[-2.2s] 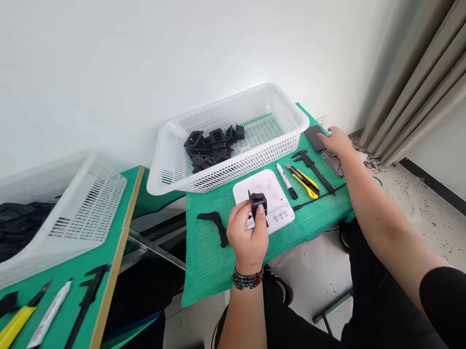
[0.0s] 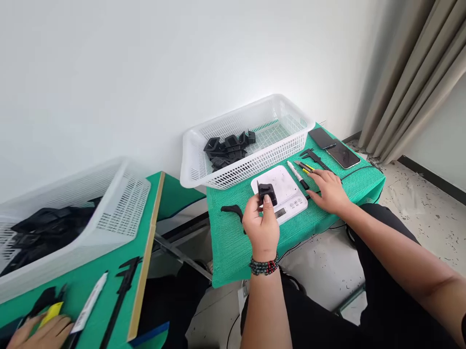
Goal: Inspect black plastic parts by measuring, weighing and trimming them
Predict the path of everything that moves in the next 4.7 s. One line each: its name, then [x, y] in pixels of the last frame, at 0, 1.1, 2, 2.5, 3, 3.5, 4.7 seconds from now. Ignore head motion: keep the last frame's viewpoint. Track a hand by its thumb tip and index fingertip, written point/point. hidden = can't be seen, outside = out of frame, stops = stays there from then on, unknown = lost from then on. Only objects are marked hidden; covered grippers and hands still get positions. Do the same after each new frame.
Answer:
black plastic part: [267, 193] [276, 191] [274, 189] [272, 191] [276, 186] [277, 187] [281, 194]
yellow and black utility knife: [309, 171] [314, 184] [304, 193] [322, 168] [333, 145] [344, 144] [302, 189]
left hand: [268, 195]/[270, 195] [275, 199]/[270, 194] [278, 196]/[271, 190] [258, 186]/[262, 186] [266, 186]/[270, 183] [266, 185]/[270, 183] [279, 193]/[274, 195]
right hand: [309, 190]/[307, 175] [309, 195]/[316, 184] [303, 197]/[306, 195] [319, 177]/[328, 177] [336, 156]/[341, 156] [342, 152]/[348, 153] [301, 199]/[310, 198]

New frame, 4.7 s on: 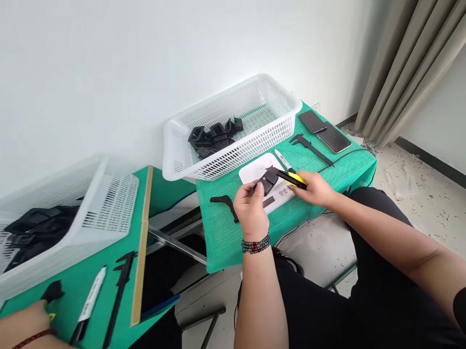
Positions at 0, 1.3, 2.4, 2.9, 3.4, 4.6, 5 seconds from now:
black plastic part: [265, 183] [249, 187] [260, 207] [252, 216] hidden [336, 249] [258, 248]
yellow and black utility knife: [291, 177] [351, 124] [351, 131] [360, 130] [363, 116] [376, 193] [389, 158]
left hand: [261, 183]/[258, 185] [235, 185]/[235, 192] [254, 211]/[252, 214] [242, 220]/[242, 224] unknown
right hand: [289, 187]/[297, 186] [341, 129]/[341, 133] [344, 135]/[344, 141] [350, 135]/[345, 138] [354, 120]/[347, 123] [368, 194]/[371, 203] [371, 168]/[378, 167]

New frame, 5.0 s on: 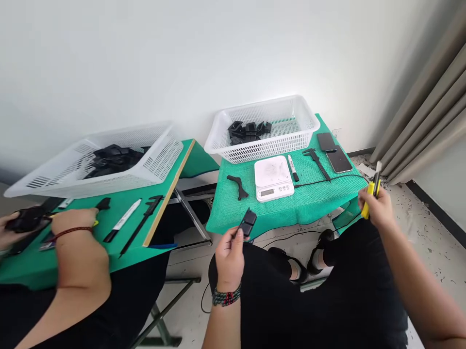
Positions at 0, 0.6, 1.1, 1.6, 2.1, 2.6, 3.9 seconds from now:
black plastic part: [246, 225] [240, 197] [241, 198] [241, 197] [243, 199] [276, 219] [257, 165]
yellow and black utility knife: [373, 189] [348, 141] [348, 144] [345, 146] [375, 173] [344, 229] [271, 162]
left hand: [242, 229]/[245, 229] [237, 202]/[237, 204] [238, 201]/[237, 203] [239, 200]/[239, 203] [240, 202]/[240, 204] [268, 221]/[271, 222] [254, 166]/[256, 169]
right hand: [356, 192]/[363, 194] [339, 145]/[341, 145] [340, 147]/[342, 147] [337, 147]/[340, 147] [362, 174]/[368, 178] [339, 227]/[341, 237] [266, 165]/[277, 173]

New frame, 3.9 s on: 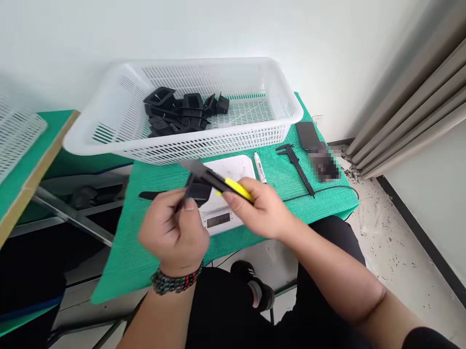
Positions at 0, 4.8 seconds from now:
yellow and black utility knife: [226, 186] [289, 157]
right hand: [215, 196]/[240, 204] [285, 161]/[291, 173]

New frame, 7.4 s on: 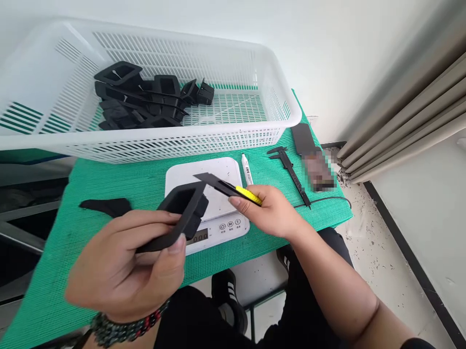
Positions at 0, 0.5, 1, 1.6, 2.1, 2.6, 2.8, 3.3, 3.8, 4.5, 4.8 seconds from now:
black plastic part: [182, 214] [186, 202] [191, 206] [185, 203] [184, 209] [215, 190] [212, 194] [142, 206] [201, 249] [228, 251] [234, 249]
yellow and black utility knife: [234, 191] [229, 203] [241, 193] [281, 170] [270, 189] [236, 195] [251, 188] [276, 204] [274, 230] [275, 257] [260, 260]
left hand: [182, 235]/[177, 243] [186, 220]/[184, 217] [189, 223]/[185, 222] [177, 219]/[176, 217] [177, 222]/[178, 220] [210, 202]/[211, 195] [206, 209]/[210, 201] [146, 221]/[143, 210] [202, 269]/[205, 256] [219, 275]/[231, 248] [222, 276]/[234, 254]
right hand: [224, 203]/[253, 211] [218, 219]/[248, 223] [229, 203]/[255, 212] [275, 176]/[290, 189] [268, 194]/[280, 206] [226, 204]/[249, 219] [243, 196]/[263, 209] [268, 210]/[282, 221] [266, 241]/[276, 245] [262, 280]/[266, 264] [252, 280]/[247, 256]

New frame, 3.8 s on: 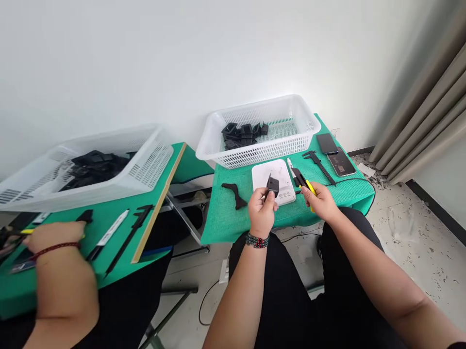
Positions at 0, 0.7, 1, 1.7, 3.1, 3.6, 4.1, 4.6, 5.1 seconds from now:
black plastic part: [272, 187] [282, 193] [285, 192] [291, 195] [291, 190] [270, 199] [288, 196] [283, 189] [287, 190]
yellow and black utility knife: [305, 185] [307, 203] [299, 206] [313, 192] [302, 203] [300, 199] [309, 201] [314, 204] [309, 207]
left hand: [273, 190]/[272, 196] [280, 199]/[283, 196] [281, 199]/[285, 198] [287, 200]/[289, 196] [288, 200]/[290, 199] [266, 207]/[270, 205] [283, 200]/[288, 200] [288, 199]/[286, 195] [291, 203]/[288, 197]
right hand: [301, 188]/[308, 198] [301, 210]/[303, 211] [295, 213]/[292, 207] [315, 194]/[314, 202] [302, 208]/[299, 208] [299, 205]/[304, 213] [308, 207]/[307, 206] [314, 210]/[311, 205] [310, 213]/[307, 209]

